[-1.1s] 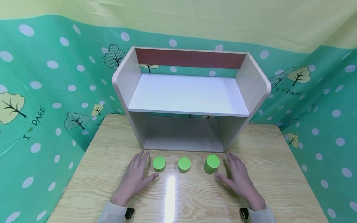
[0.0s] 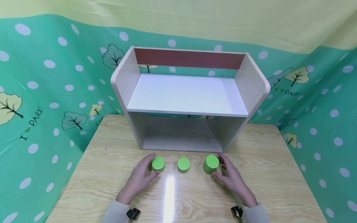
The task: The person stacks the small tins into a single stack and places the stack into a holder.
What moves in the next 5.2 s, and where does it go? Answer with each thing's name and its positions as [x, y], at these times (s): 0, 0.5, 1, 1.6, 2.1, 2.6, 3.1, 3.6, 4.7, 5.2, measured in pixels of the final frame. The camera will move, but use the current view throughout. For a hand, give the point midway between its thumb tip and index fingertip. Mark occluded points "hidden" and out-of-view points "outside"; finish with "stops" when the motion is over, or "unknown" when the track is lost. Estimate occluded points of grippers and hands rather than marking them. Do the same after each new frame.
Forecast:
small green round tin: [158, 164] [158, 164] [158, 164] [159, 164] [160, 163] [163, 162] [169, 159] [175, 156] [194, 154] [201, 155]
left hand: [155, 164] [155, 165] [156, 164] [156, 165] [157, 164] [161, 161] [166, 158] [172, 155] [193, 153] [201, 154]

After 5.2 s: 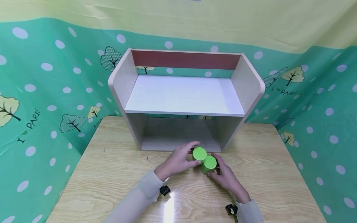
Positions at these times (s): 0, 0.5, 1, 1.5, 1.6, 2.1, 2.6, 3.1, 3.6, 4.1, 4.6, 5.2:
small green round tin: [199, 155] [206, 157] [210, 159] stops
left hand: [199, 154] [206, 156] [211, 157] [212, 158] [212, 158] [211, 159] [204, 157] [194, 157] [184, 158] [181, 161] [180, 163] [180, 164]

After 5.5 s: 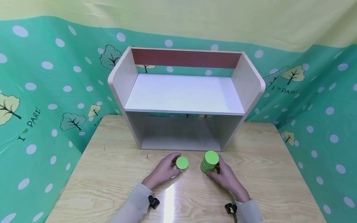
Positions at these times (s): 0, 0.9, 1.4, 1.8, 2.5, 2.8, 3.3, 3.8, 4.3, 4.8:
small green round tin: [182, 164] [182, 163] [182, 162] [183, 160] [187, 156] [190, 153] [194, 148] [197, 147] [201, 148] [205, 148]
left hand: [180, 164] [179, 163] [180, 161] [180, 159] [184, 155] [187, 152] [191, 147] [195, 145] [199, 145] [204, 147]

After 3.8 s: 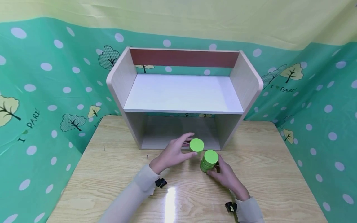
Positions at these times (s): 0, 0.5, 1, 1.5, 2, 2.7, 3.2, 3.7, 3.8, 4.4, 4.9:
small green round tin: [196, 146] [200, 147] [204, 148] [209, 149] [212, 152] stops
left hand: [194, 145] [198, 145] [203, 146] [207, 148] [210, 150] [212, 152] [210, 152] [205, 152] [204, 153] [200, 155] [199, 156]

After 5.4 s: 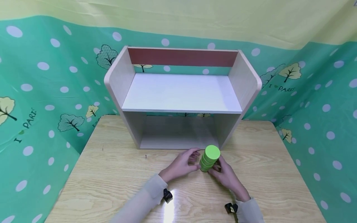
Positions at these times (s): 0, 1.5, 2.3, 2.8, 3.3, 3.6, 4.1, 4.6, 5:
small green round tin: [210, 159] [210, 159] [210, 159] [209, 159] [209, 159] [208, 158] [206, 158] [202, 157] [199, 156]
small green round tin: [212, 153] [212, 153] [212, 153] [212, 153] [211, 153] [211, 152] [208, 152] [204, 150] [201, 149]
taller green round tin: [206, 166] [206, 166] [206, 166] [206, 166] [205, 166] [204, 166] [203, 165] [199, 164] [196, 164]
right hand: [208, 164] [208, 163] [209, 163] [208, 163] [208, 162] [207, 162] [205, 162] [202, 160] [199, 160]

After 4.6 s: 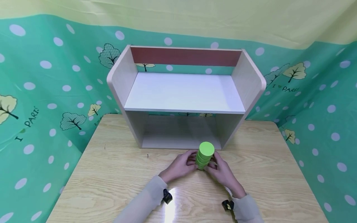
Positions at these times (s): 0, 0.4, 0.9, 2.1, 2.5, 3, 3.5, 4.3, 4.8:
small green round tin: [204, 157] [201, 156] [196, 155] [187, 155] [186, 155] [187, 154] [187, 153] [190, 149] [189, 147]
small green round tin: [206, 150] [203, 149] [198, 149] [188, 148] [187, 148] [188, 147] [188, 145] [191, 142] [190, 139]
taller green round tin: [201, 164] [198, 164] [194, 163] [186, 164] [185, 163] [186, 163] [186, 162] [188, 160] [188, 157]
left hand: [198, 160] [194, 160] [190, 159] [181, 160] [180, 159] [180, 158] [180, 157] [182, 155] [182, 152]
right hand: [204, 160] [201, 160] [197, 158] [189, 159] [188, 158] [188, 158] [189, 157] [190, 154] [191, 152]

